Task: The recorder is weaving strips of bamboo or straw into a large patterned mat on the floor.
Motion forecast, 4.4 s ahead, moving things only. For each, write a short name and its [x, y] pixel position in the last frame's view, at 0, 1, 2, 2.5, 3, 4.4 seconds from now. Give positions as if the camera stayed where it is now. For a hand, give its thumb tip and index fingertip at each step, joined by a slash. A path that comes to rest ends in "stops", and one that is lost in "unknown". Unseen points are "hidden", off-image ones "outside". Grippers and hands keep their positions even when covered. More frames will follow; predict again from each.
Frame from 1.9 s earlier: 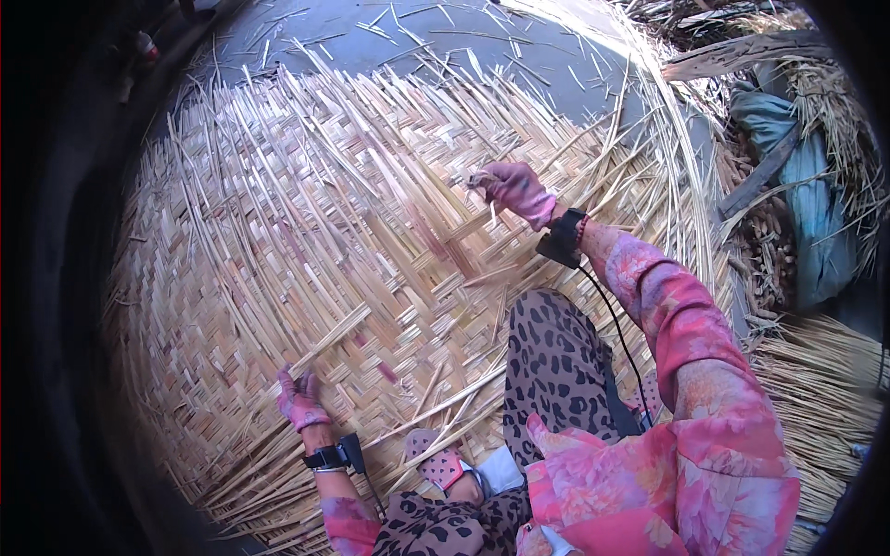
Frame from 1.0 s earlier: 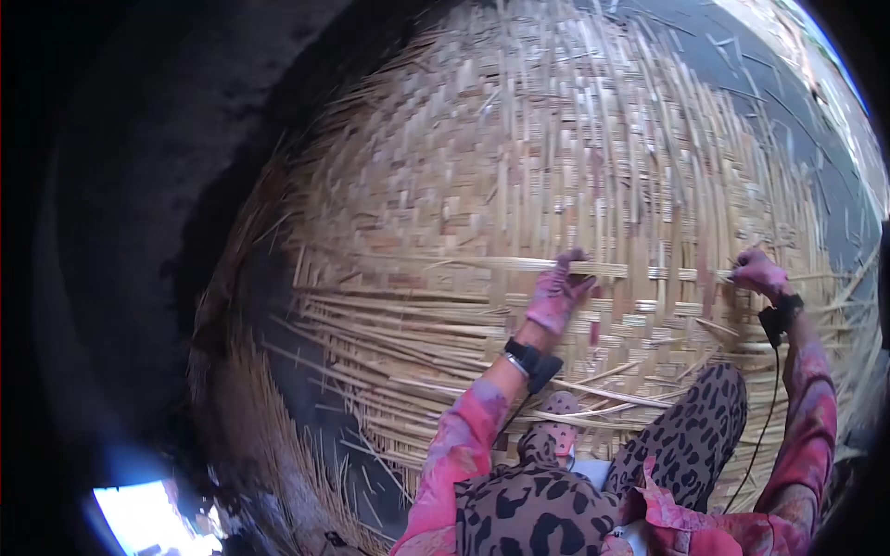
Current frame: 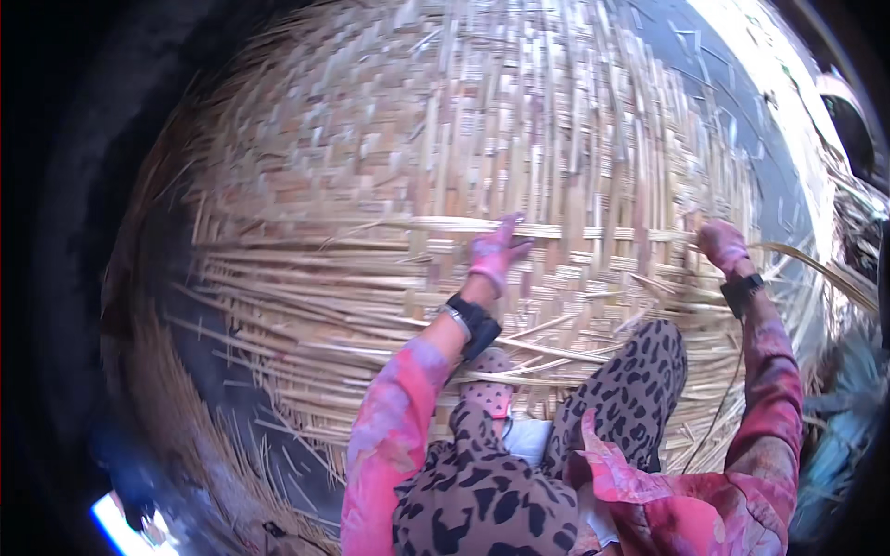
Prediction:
long flat reed strip: [480, 227] [570, 231] [567, 223] [561, 235] [567, 235] [537, 242]
left hand: [514, 231]/[511, 219] [481, 200]/[488, 193] [498, 208]/[500, 204] [501, 216]/[502, 212] [495, 212]/[495, 205] [511, 225]/[514, 221]
right hand: [698, 235]/[697, 234] [654, 236]/[657, 235] [676, 269]/[676, 275] [665, 241]/[666, 245] [655, 257]/[646, 249] [669, 249]/[671, 245]

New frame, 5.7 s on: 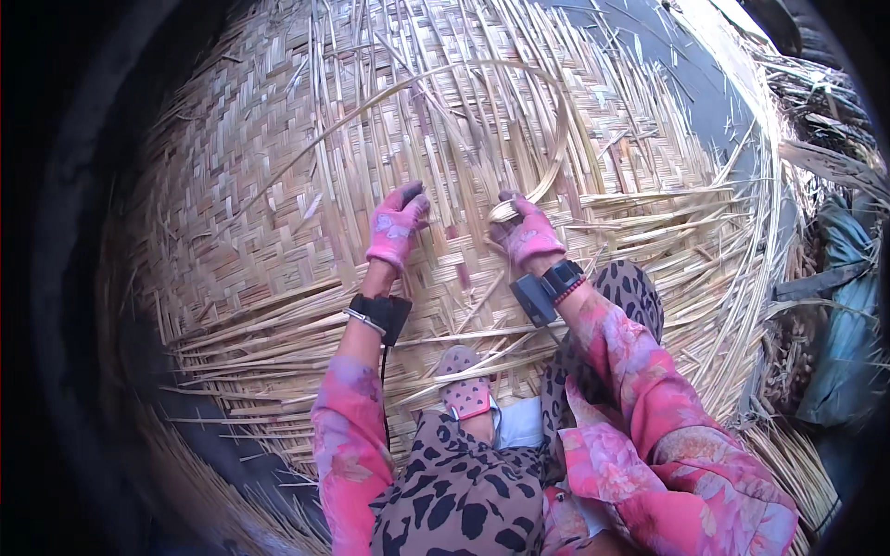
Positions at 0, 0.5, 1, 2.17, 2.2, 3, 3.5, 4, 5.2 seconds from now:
long flat reed strip: [452, 67] [540, 54] [405, 111] [285, 168] [285, 168] hidden hidden hidden [266, 214]
small dark knife: [506, 220] [468, 200] [460, 208] [434, 214] [432, 214] [419, 217] [386, 213] [405, 232] [413, 237]
wide flat reed strip: hidden hidden hidden [472, 157] [469, 143] [440, 135] [399, 130] [374, 135] hidden
narrow tan reed strip: hidden hidden hidden hidden hidden [320, 164] [383, 126] [409, 128] hidden
left hand: [410, 194]/[410, 182] [437, 212]/[428, 204] [402, 233]/[397, 216] [362, 206]/[366, 193] [368, 207]/[369, 196] [384, 236]/[383, 230] [390, 225]/[388, 225] [388, 227]/[378, 223] [353, 254]/[345, 241]
right hand: [507, 196]/[496, 191] [467, 200]/[467, 205] [462, 225]/[449, 214] [440, 204]/[430, 207] [437, 207]/[428, 210] [418, 216]/[420, 221] [386, 206]/[388, 207] [402, 236]/[408, 231] [414, 242]/[407, 236]

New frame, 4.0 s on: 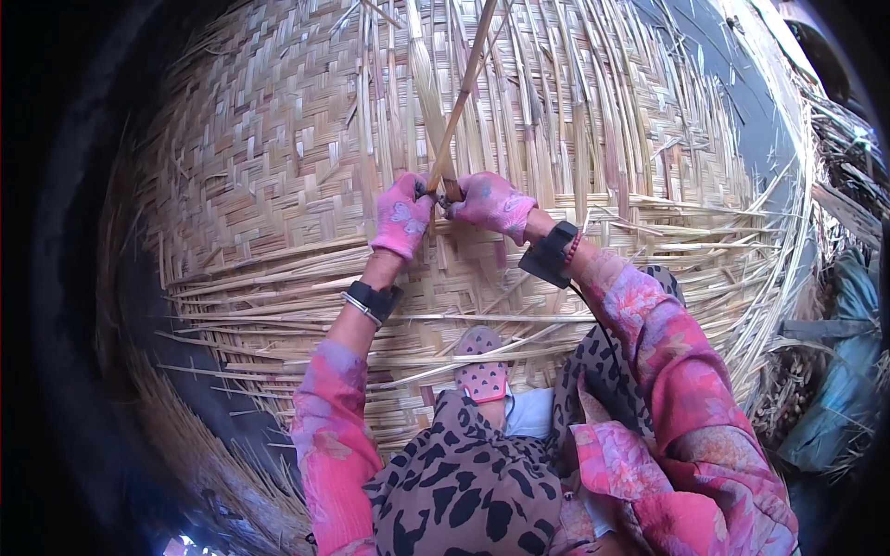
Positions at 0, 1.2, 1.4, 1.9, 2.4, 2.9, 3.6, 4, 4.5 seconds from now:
long flat reed strip: hidden [300, 158] [279, 164] [280, 181] [236, 240] [221, 174] hidden hidden hidden
small dark knife: [445, 199] [451, 205] [439, 185] [466, 227] hidden hidden [420, 187] [414, 189] [411, 188]
left hand: [426, 191]/[415, 184] [383, 215]/[376, 200] [382, 218]/[378, 202] [387, 211]/[382, 196] [266, 260]/[252, 251] [224, 206]/[218, 195] [358, 190]/[351, 184] [380, 178]/[381, 175] [391, 192]/[379, 184]
right hand: [442, 203]/[447, 198] [451, 211]/[445, 204] [435, 194]/[439, 185] [471, 215]/[463, 209] [397, 228]/[391, 220] [385, 231]/[388, 227] [413, 186]/[424, 200] [406, 189]/[422, 199] [406, 188]/[422, 199]

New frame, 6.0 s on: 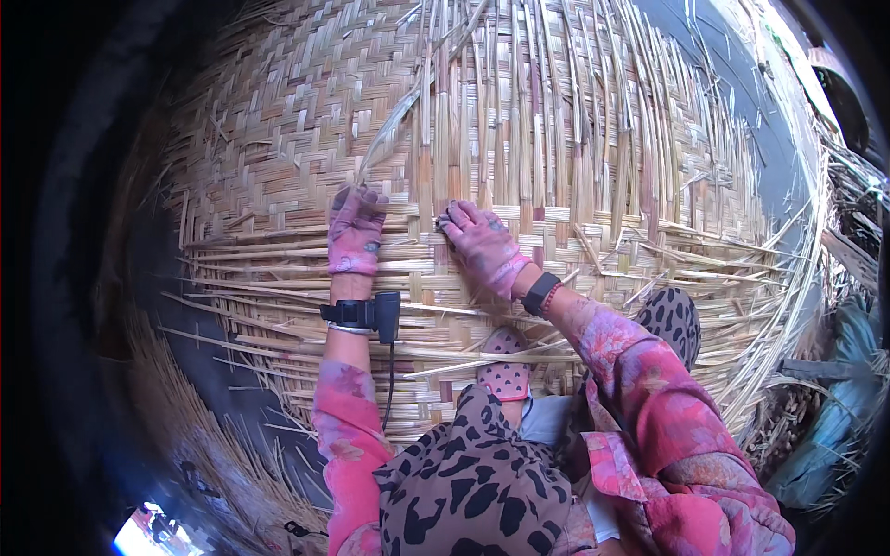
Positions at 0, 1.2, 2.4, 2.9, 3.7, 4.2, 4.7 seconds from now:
small dark knife: [445, 221] hidden [681, 502] stops
bunch of long reed strips: hidden [779, 376] [759, 370] [751, 374] [756, 370] [750, 357] [747, 356]
left hand: [350, 198]/[349, 185] [402, 219]/[412, 208] [549, 319]/[549, 307] [570, 352]/[568, 337] [574, 335]/[573, 323] [572, 329]/[569, 317] [555, 317]/[550, 306]
right hand: [451, 244]/[439, 220] [716, 397]/[712, 396] [698, 398]/[697, 398] [695, 414]/[693, 414] [700, 406]/[695, 406] [696, 401]/[693, 402] [710, 418]/[715, 424]

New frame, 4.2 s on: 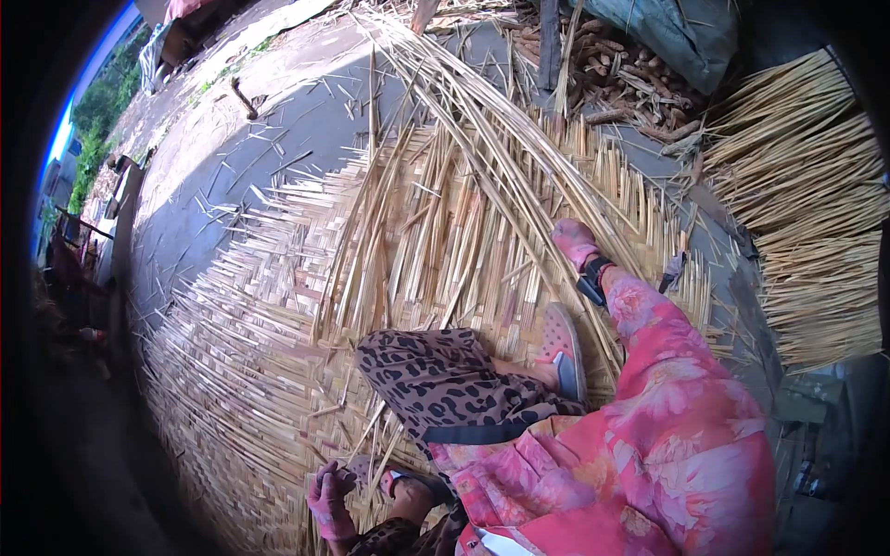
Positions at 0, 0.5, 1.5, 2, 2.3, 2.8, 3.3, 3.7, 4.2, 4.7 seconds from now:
thin reed strip: hidden hidden [546, 163] [322, 156] [278, 309] [269, 456] [279, 554] outside outside outside
bunch of long reed strips: [503, 153] [504, 155] [402, 99] stops
left hand: [320, 474]/[326, 464] [320, 475]/[326, 466] [321, 477]/[326, 466] [315, 459]/[320, 447] [282, 543]/[283, 532] [292, 530]/[286, 511] outside/[254, 540] outside outside outside/[276, 554]
right hand: [551, 232]/[556, 232] [579, 207]/[594, 193] [583, 227]/[591, 223] [396, 208]/[382, 200] unknown

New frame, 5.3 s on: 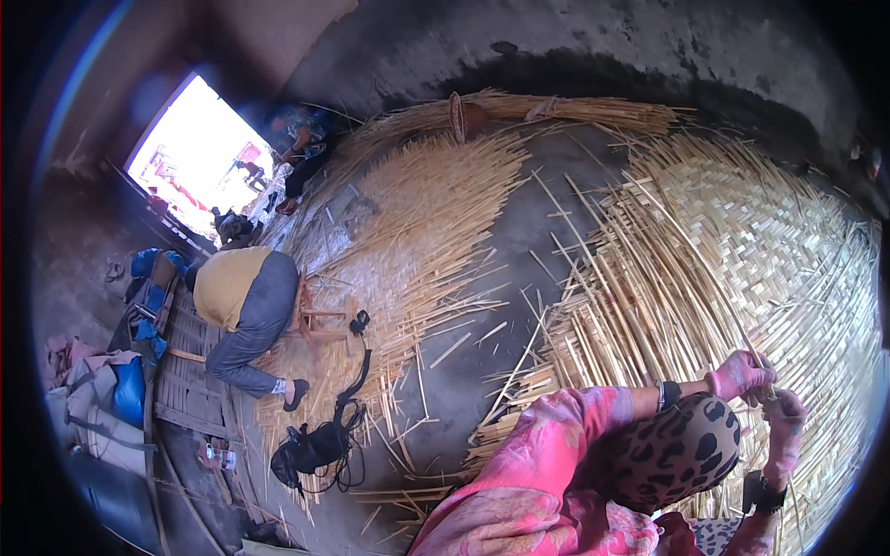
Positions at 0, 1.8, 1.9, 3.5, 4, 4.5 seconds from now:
thin reed strip: [730, 309] [752, 379] [751, 379] [771, 367] [762, 382] [750, 341]
left hand: [765, 360]/[764, 362] [753, 404]/[758, 404] [753, 402]/[756, 403] [777, 388]/[769, 388] [762, 339]/[760, 333] [760, 344]/[757, 345]
right hand: [768, 403]/[767, 393] [759, 428]/[749, 434] [753, 425]/[746, 431] [776, 408]/[774, 409] [772, 412]/[773, 415] [764, 407]/[762, 407]

